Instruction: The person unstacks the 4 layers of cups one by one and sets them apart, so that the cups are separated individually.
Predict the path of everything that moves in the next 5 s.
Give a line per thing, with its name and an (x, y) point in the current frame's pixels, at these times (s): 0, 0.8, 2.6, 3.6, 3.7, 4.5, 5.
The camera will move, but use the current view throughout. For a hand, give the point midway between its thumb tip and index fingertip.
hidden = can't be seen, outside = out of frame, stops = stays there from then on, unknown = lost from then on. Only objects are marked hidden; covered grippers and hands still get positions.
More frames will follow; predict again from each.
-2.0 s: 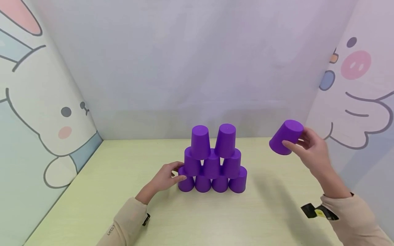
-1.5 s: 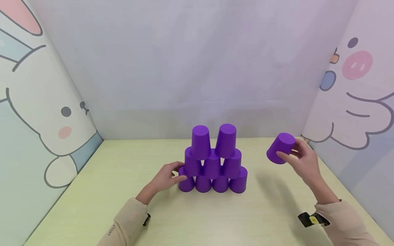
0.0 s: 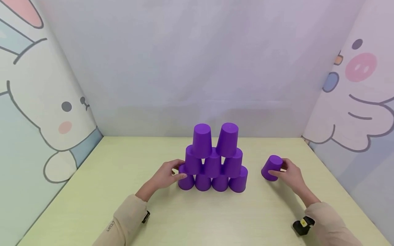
right hand: (276, 167) (282, 154) (261, 146) (245, 140) (243, 139) (227, 139) (230, 139)

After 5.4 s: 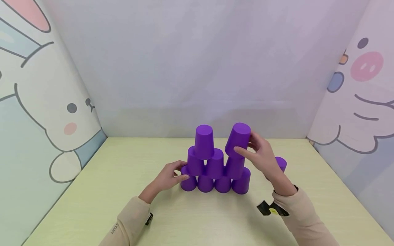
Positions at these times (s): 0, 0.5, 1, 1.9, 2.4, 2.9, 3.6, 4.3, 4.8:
purple plastic cup: (238, 141) (249, 144) (260, 148) (278, 163) (286, 170) (288, 175) (294, 182) (294, 187) (293, 186)
right hand: (239, 140) (251, 143) (263, 148) (282, 162) (290, 169) (293, 175) (298, 180) (298, 187) (299, 184)

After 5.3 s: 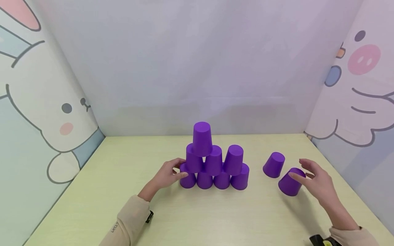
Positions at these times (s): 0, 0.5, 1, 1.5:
right hand: (299, 168) (296, 159) (286, 149) (276, 143)

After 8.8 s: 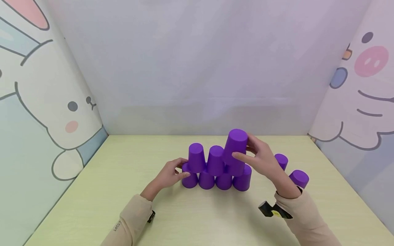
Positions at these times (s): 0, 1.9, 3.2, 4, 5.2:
purple plastic cup: (235, 148) (280, 149) (302, 153) (306, 156) (306, 166)
right hand: (236, 145) (284, 147) (306, 150) (311, 154) (311, 165)

